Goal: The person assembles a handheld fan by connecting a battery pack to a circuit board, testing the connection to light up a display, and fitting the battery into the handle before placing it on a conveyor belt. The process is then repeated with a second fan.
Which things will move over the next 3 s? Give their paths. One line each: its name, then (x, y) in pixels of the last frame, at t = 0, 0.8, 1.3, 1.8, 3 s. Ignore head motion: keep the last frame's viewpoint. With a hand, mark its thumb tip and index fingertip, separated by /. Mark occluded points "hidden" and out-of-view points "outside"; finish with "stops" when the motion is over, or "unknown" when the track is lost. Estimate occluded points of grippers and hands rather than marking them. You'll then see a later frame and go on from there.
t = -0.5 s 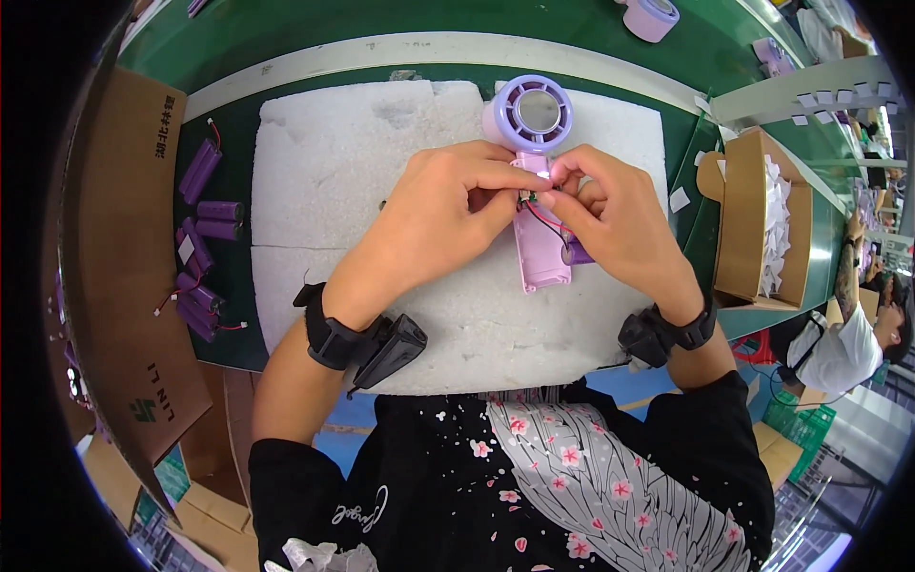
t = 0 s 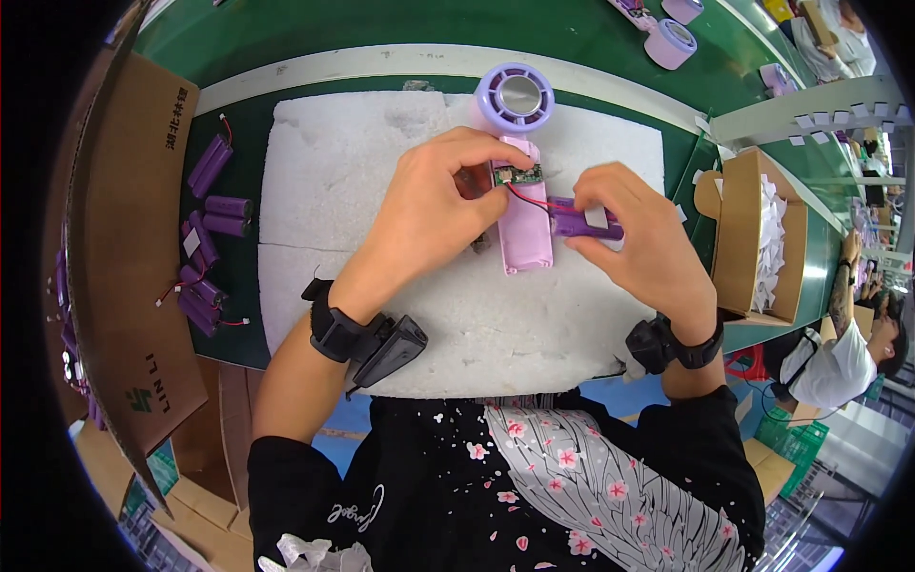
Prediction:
purple battery pack: (583, 219) (571, 221) (576, 220) (562, 212) (580, 205)
right hand: (576, 244)/(572, 192) (586, 240)/(592, 230) (593, 235)/(593, 226) (585, 232)/(587, 223) (596, 206)/(607, 204)

